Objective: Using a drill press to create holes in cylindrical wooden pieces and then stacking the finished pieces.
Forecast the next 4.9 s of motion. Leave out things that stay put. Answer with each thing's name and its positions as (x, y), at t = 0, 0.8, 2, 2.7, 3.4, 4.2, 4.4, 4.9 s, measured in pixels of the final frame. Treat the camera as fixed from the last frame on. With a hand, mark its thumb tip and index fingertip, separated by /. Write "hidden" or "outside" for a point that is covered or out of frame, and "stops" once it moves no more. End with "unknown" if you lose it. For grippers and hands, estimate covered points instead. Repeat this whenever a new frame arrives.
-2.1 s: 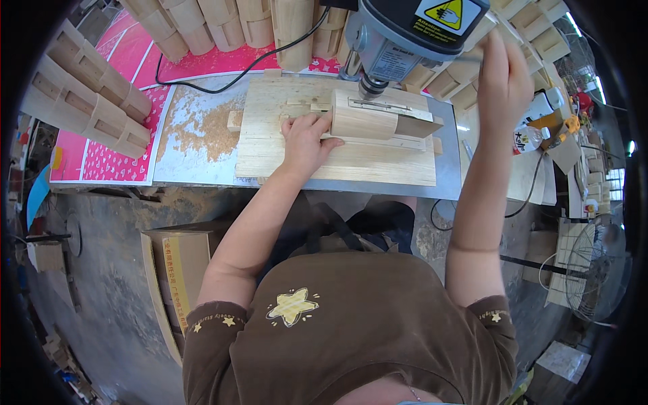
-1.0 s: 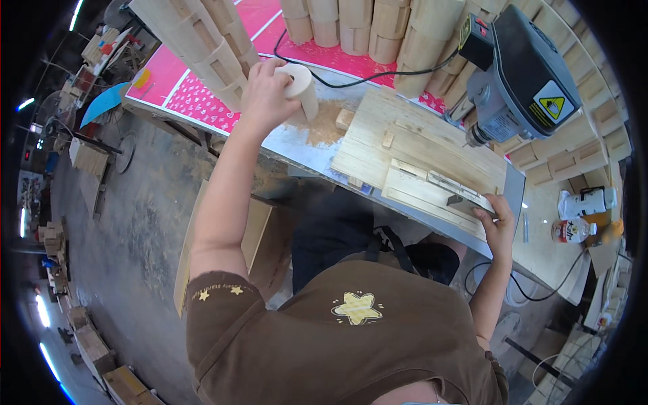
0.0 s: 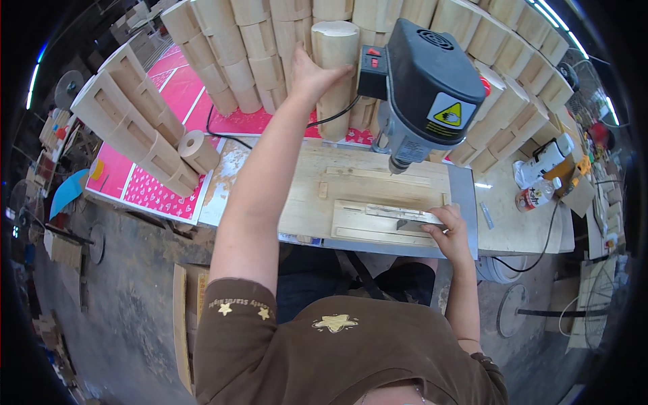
slotted wooden cylinder: (335, 48) (320, 202) (371, 184) (371, 185) (381, 186) (392, 188) (390, 187) (380, 187)
wooden jig with metal guide: (393, 222) (392, 218) (406, 191) (409, 193) (417, 194) (426, 195) (425, 194) (416, 193)
drill press feed lever with red knob: hidden hidden hidden (482, 137) (481, 115) (450, 168) (482, 118) hidden
left hand: (345, 70)/(301, 42) (305, 223)/(319, 177) (354, 213)/(347, 183) (351, 210)/(345, 183) (361, 211)/(357, 184) (368, 211)/(365, 186) (367, 211)/(363, 185) (359, 209)/(353, 191)
right hand: (426, 228)/(430, 213) (424, 221)/(427, 208) (419, 193)/(422, 175) (490, 120)/(484, 122) (489, 92)/(483, 96) (444, 189)/(440, 185) (490, 98)/(485, 100) (434, 186)/(436, 183)

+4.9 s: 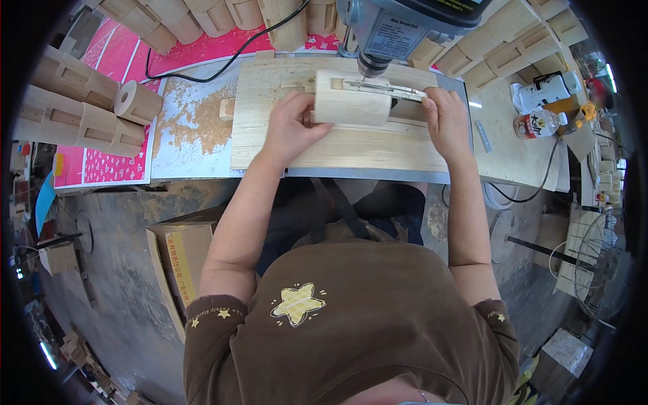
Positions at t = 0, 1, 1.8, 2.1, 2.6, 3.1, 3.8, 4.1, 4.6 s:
slotted wooden cylinder: (351, 98) (350, 117) (342, 95) (337, 95) (341, 96) (367, 97) (365, 97) (362, 96) (306, 128)
wooden jig with metal guide: (399, 104) (393, 126) (390, 104) (384, 103) (389, 105) (413, 108) (411, 106) (408, 105) (371, 126)
drill press feed lever with red knob: hidden hidden hidden (470, 48) (459, 62) (482, 40) (488, 23) hidden hidden
left hand: (327, 127)/(318, 106) (331, 133)/(315, 120) (319, 131)/(309, 98) (315, 131)/(306, 98) (317, 130)/(308, 98) (338, 130)/(331, 98) (338, 130)/(333, 98) (342, 127)/(335, 99) (282, 156)/(268, 142)
right hand: (422, 96)/(424, 92) (408, 125)/(415, 106) (517, 2)/outside (496, 43)/(486, 41) (474, 85)/(467, 76) (503, 23)/(487, 25) (501, 1)/outside (464, 23)/(464, 10) (402, 123)/(409, 106)

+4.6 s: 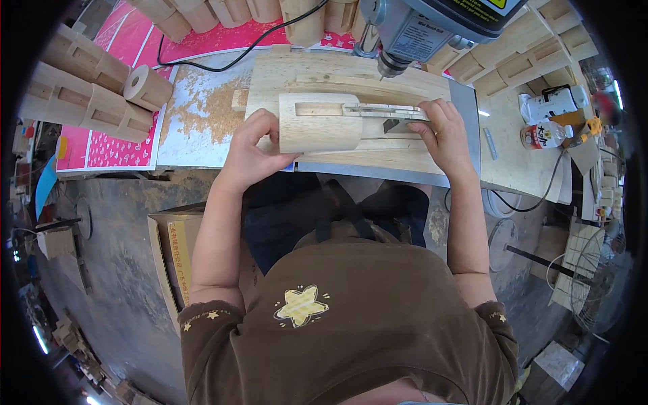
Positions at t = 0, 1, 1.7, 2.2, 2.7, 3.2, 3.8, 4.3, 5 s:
slotted wooden cylinder: (319, 123) (366, 114) (358, 92) (355, 93) (364, 93) (381, 96) (378, 94) (359, 101) (119, 70)
wooden jig with metal guide: (383, 126) (408, 126) (405, 106) (402, 106) (410, 107) (427, 110) (424, 108) (408, 112) (389, 127)
drill press feed lever with red knob: hidden hidden hidden (474, 69) (513, 37) (472, 68) (524, 0) hidden hidden
left hand: (293, 150)/(280, 134) (344, 149)/(327, 109) (328, 126)/(321, 92) (327, 127)/(322, 93) (336, 126)/(329, 92) (352, 127)/(347, 93) (353, 126)/(345, 93) (333, 126)/(325, 102) (113, 64)/(112, 60)
right hand: (414, 124)/(422, 108) (415, 128)/(422, 109) (535, 27)/(540, 15) (474, 98)/(467, 94) (525, 18)/(514, 14) (469, 97)/(465, 94) outside (432, 118)/(438, 103) (429, 136)/(438, 121)

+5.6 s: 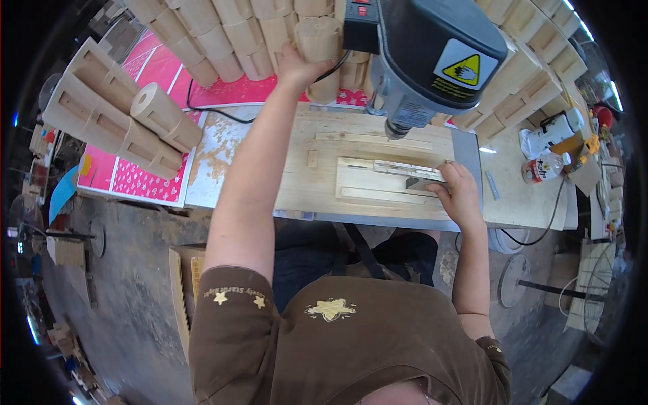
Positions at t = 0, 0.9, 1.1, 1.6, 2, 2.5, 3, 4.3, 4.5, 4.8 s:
slotted wooden cylinder: (319, 43) (342, 186) (370, 191) (381, 159) (368, 151) (369, 151) (376, 151) (388, 154) (368, 161) (315, 177)
wooden jig with metal guide: (399, 180) (392, 187) (397, 193) (419, 165) (410, 160) (410, 160) (416, 161) (427, 162) (406, 168) (393, 176)
drill press feed lever with red knob: hidden hidden hidden hidden hidden (471, 123) (503, 104) hidden hidden hidden
left hand: (328, 64)/(295, 44) (321, 200)/(333, 161) (354, 212)/(366, 166) (361, 190)/(350, 155) (345, 180)/(338, 150) (345, 180)/(338, 149) (351, 179)/(345, 150) (369, 178)/(360, 150) (341, 184)/(336, 161) (293, 166)/(287, 175)
right hand: (431, 187)/(441, 173) (426, 188)/(431, 174) (414, 194)/(419, 176) (424, 169)/(432, 147) (479, 122)/(493, 102) (481, 142)/(475, 142) (512, 84)/(503, 90) (455, 125)/(460, 111) (433, 168)/(440, 155) (426, 175)/(433, 161)

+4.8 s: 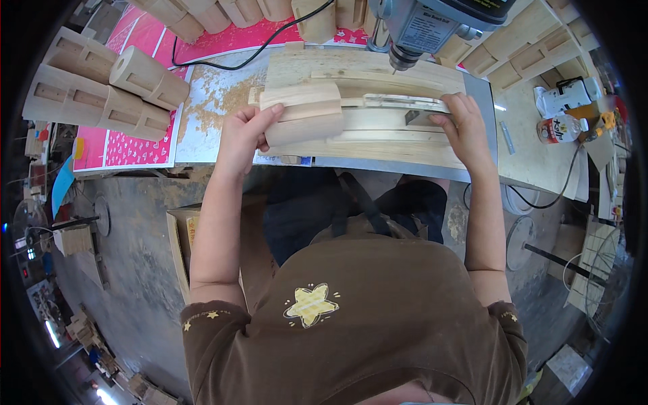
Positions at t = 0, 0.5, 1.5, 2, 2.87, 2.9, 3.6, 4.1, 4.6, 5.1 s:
slotted wooden cylinder: (302, 113) (377, 108) (364, 90) (367, 89) (393, 90) (393, 90) (392, 90) (275, 119) (376, 118) (371, 87)
wooden jig with metal guide: (397, 116) (417, 117) (411, 99) (414, 99) (436, 102) (435, 102) (437, 102) (399, 130) (418, 128) (416, 99)
drill press feed lever with red knob: hidden hidden outside (469, 63) (472, 65) (467, 64) hidden hidden hidden hidden
left hand: (281, 108)/(276, 119) (355, 101)/(343, 106) (344, 122)/(334, 89) (344, 123)/(334, 89) (368, 122)/(362, 88) (367, 122)/(362, 88) (372, 118)/(362, 92) (255, 122)/(254, 123) (352, 125)/(338, 118) (349, 122)/(337, 84)

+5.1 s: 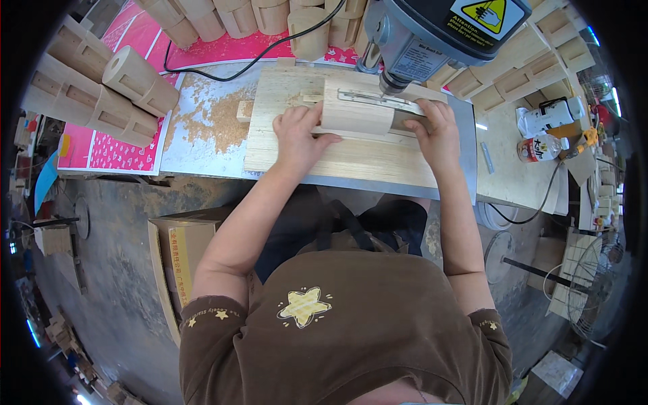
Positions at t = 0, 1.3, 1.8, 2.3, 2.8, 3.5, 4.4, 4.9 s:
slotted wooden cylinder: (358, 107) (380, 111) (380, 112) (382, 111) (369, 121) (99, 50) (102, 56) (102, 56)
slotted wooden cylinder: (309, 34) (309, 34) (309, 34) (309, 34) (309, 34) (309, 34) (306, 34) outside
wooden jig with metal guide: (401, 120) (424, 125) (424, 125) (424, 124) (415, 135) (387, 153) stops
drill press feed lever with red knob: hidden (522, 15) (463, 92) (516, 38) hidden hidden hidden hidden
left hand: (335, 140)/(326, 103) (346, 140)/(343, 108) (353, 141)/(350, 110) (355, 140)/(351, 109) (342, 144)/(333, 124) (98, 54)/(85, 41) (294, 38)/(294, 21) (227, 21)/outside
right hand: (412, 121)/(418, 101) (522, 12)/(512, 24) (452, 121)/(448, 115) (521, 19)/(515, 21) (431, 141)/(435, 124) (432, 168)/(437, 155) (429, 175)/(434, 161) (428, 176)/(434, 163)

